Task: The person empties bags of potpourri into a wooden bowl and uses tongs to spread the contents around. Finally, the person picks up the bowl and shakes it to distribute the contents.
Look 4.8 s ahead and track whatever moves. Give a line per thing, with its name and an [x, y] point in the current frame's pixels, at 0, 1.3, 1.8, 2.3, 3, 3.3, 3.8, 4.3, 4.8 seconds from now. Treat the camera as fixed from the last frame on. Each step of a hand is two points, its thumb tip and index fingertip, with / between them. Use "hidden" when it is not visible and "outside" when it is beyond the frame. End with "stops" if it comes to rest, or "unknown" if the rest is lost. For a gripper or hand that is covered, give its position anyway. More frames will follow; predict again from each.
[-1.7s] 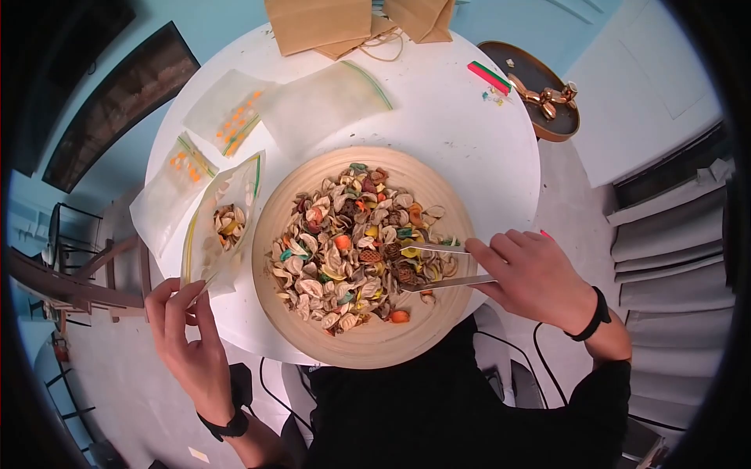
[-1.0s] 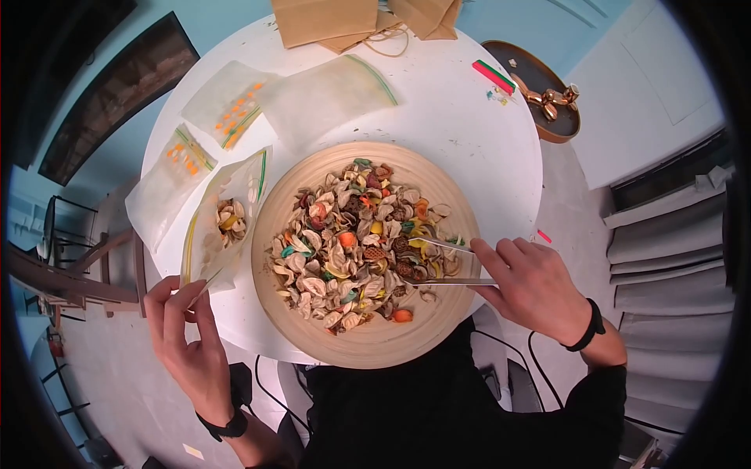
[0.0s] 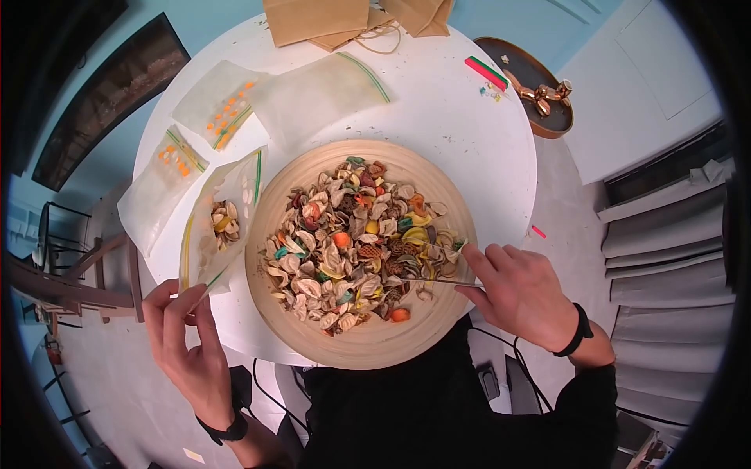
metal tongs: [451, 263] [436, 259] [442, 258] [329, 227] [498, 225] [453, 243] [438, 254] [452, 234] [237, 229]
zip bag with green and yellow seal: [221, 220] [224, 227] [225, 223] [213, 225] [226, 226] [228, 227] [229, 224] [228, 226] [203, 234]
small brown pine cone: hidden [394, 254] [406, 253] [280, 227] [229, 237] [229, 236] [230, 234] [229, 236] hidden
left hand: [199, 300]/[195, 289] [206, 308]/[203, 298] stops
right hand: [466, 290]/[471, 251] [466, 286]/[470, 249] [471, 281]/[476, 251] [393, 246]/[385, 195] [511, 244]/[516, 234] [473, 257]/[491, 254] [462, 276]/[464, 254] [477, 260]/[472, 232] [282, 241]/[297, 210]

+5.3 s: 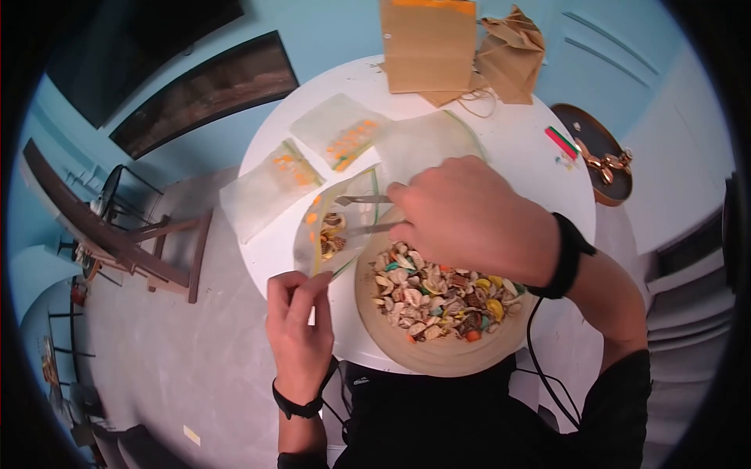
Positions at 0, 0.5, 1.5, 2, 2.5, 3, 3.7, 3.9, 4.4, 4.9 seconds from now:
metal tongs: [373, 215] [550, 296] [527, 288] [510, 296] [516, 278] [529, 282] [503, 296] [505, 291] [482, 232] [478, 224]
zip bag with green and yellow seal: [337, 225] [352, 225] [355, 225] [355, 224] [358, 225] [356, 227] [361, 225] [362, 227] [352, 226] [333, 219]
yellow potpourri petal: hidden hidden hidden hidden hidden [476, 280] [476, 280] [480, 275] [436, 212] [338, 232]
left hand: [318, 295]/[325, 277] [317, 297]/[330, 277] [321, 295]/[329, 280] [319, 292]/[329, 278] [323, 292]/[335, 277] [324, 295]/[336, 279] [330, 294]/[344, 279] [333, 297]/[347, 281] [332, 296]/[351, 273] [316, 277]/[317, 267]
right hand: [407, 235]/[424, 214] [571, 316]/[574, 286] [544, 301]/[552, 294] [524, 315]/[528, 294] [535, 296]/[537, 277] [540, 302]/[545, 283] [518, 312]/[519, 294] [520, 309]/[522, 292] [504, 258]/[508, 236] [498, 255]/[503, 229]

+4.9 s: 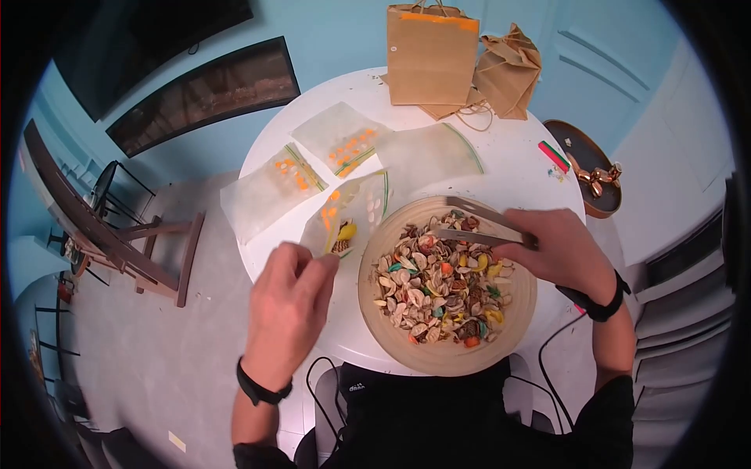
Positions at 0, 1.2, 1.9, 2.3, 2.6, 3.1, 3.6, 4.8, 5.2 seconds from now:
metal tongs: [481, 225] [489, 211] [507, 228] [531, 250] [504, 251] [501, 222] [506, 244] [500, 255] [499, 254]
zip bag with green and yellow seal: [347, 216] [364, 218] [347, 198] [373, 219] [373, 218] [371, 219] [375, 222] [383, 222] [378, 229]
yellow potpourri petal: [347, 231] [354, 234] [349, 205] [361, 216] [361, 217] [359, 218] [362, 218] stops
left hand: [327, 273]/[330, 262] [345, 199]/[345, 178] [318, 169]/[325, 152] [349, 200]/[351, 179] [344, 213]/[347, 186] [335, 213]/[341, 188] [340, 253]/[339, 215] [344, 288]/[364, 257] [340, 299]/[362, 269]
right hand: [500, 253]/[504, 230] [509, 218]/[513, 210] [527, 238]/[527, 224] [543, 263]/[548, 256] [517, 265]/[526, 260] [521, 238]/[526, 230] [525, 256]/[524, 240] [519, 274]/[522, 244] [515, 274]/[520, 244]

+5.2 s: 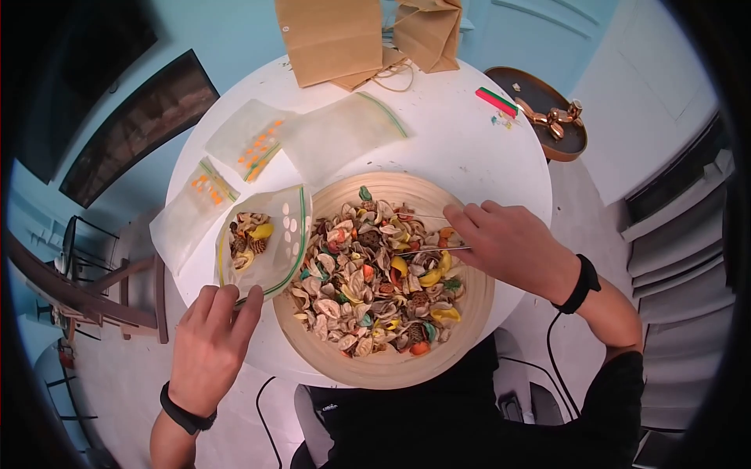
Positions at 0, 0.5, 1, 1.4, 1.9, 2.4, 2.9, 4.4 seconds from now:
metal tongs: [432, 233] [440, 237] [428, 232] [438, 236] [452, 218] [290, 235] [461, 215] [447, 216]
yellow potpourri petal: [261, 232] [262, 235] [259, 234] [256, 236] [249, 238] [243, 243] [254, 241] [252, 239]
right hand: [460, 254]/[456, 216] [472, 250]/[468, 225] [462, 250]/[465, 231] [463, 252]/[466, 233] [479, 239]/[482, 213] [356, 246]/[345, 209] [478, 232]/[483, 222] [470, 233]/[466, 218]

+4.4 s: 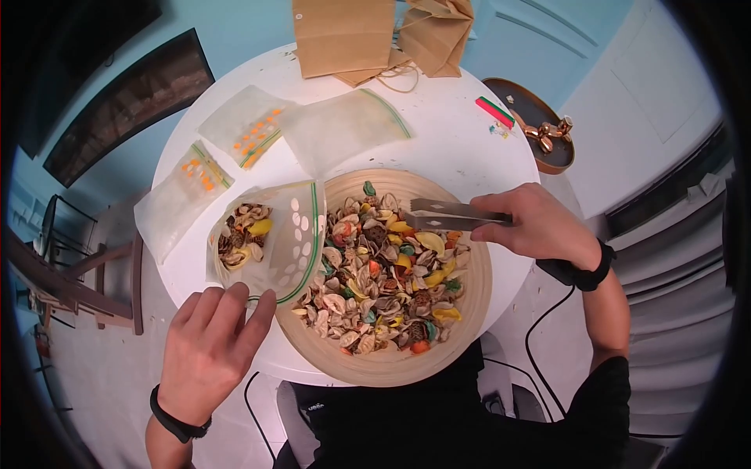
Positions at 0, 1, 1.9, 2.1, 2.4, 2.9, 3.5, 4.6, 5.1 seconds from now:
metal tongs: [455, 216] [457, 254] [456, 254] [457, 239] [373, 205] [466, 218] [434, 235] [429, 196] [427, 210]
right hand: [477, 233]/[473, 220] [476, 268]/[481, 254] [474, 266]/[472, 255] [478, 260]/[470, 236] [409, 220]/[416, 207] [488, 238]/[488, 226] [457, 245]/[472, 252] [462, 217]/[453, 208] [455, 237]/[453, 215]

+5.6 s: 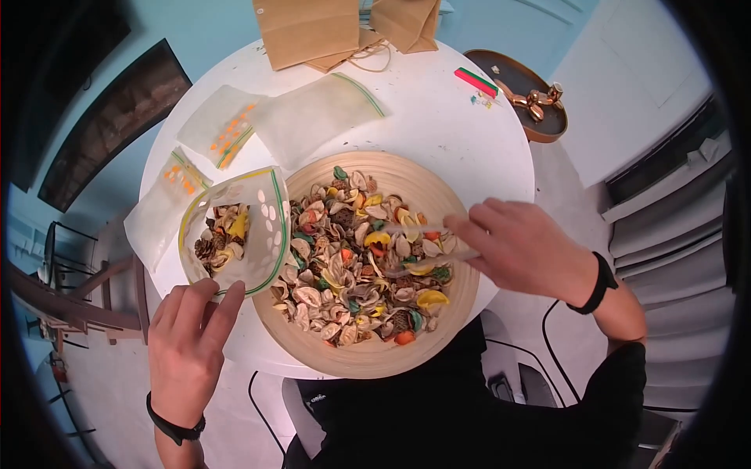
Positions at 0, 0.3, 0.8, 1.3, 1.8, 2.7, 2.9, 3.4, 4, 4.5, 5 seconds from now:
metal tongs: [425, 246] [469, 290] [446, 244] [492, 239] [440, 264] [445, 234] [351, 201] [436, 197] [408, 229] [395, 234] [419, 212]
zip bag with green and yellow seal: [236, 232] [235, 234] [235, 233] [236, 232] [239, 233] [229, 238] [224, 240] [224, 241] [234, 234] stops
yellow potpourri petal: hidden hidden hidden hidden hidden [404, 229] [299, 201] [216, 227] hidden hidden hidden
right hand: [473, 261]/[458, 228] [515, 299]/[495, 261] [485, 260]/[469, 223] [516, 256]/[516, 239] [466, 284]/[466, 266] [471, 257]/[466, 229] [388, 224]/[393, 200] [459, 216]/[461, 202] [428, 238]/[449, 247] [413, 246]/[440, 243] [445, 234]/[455, 224]

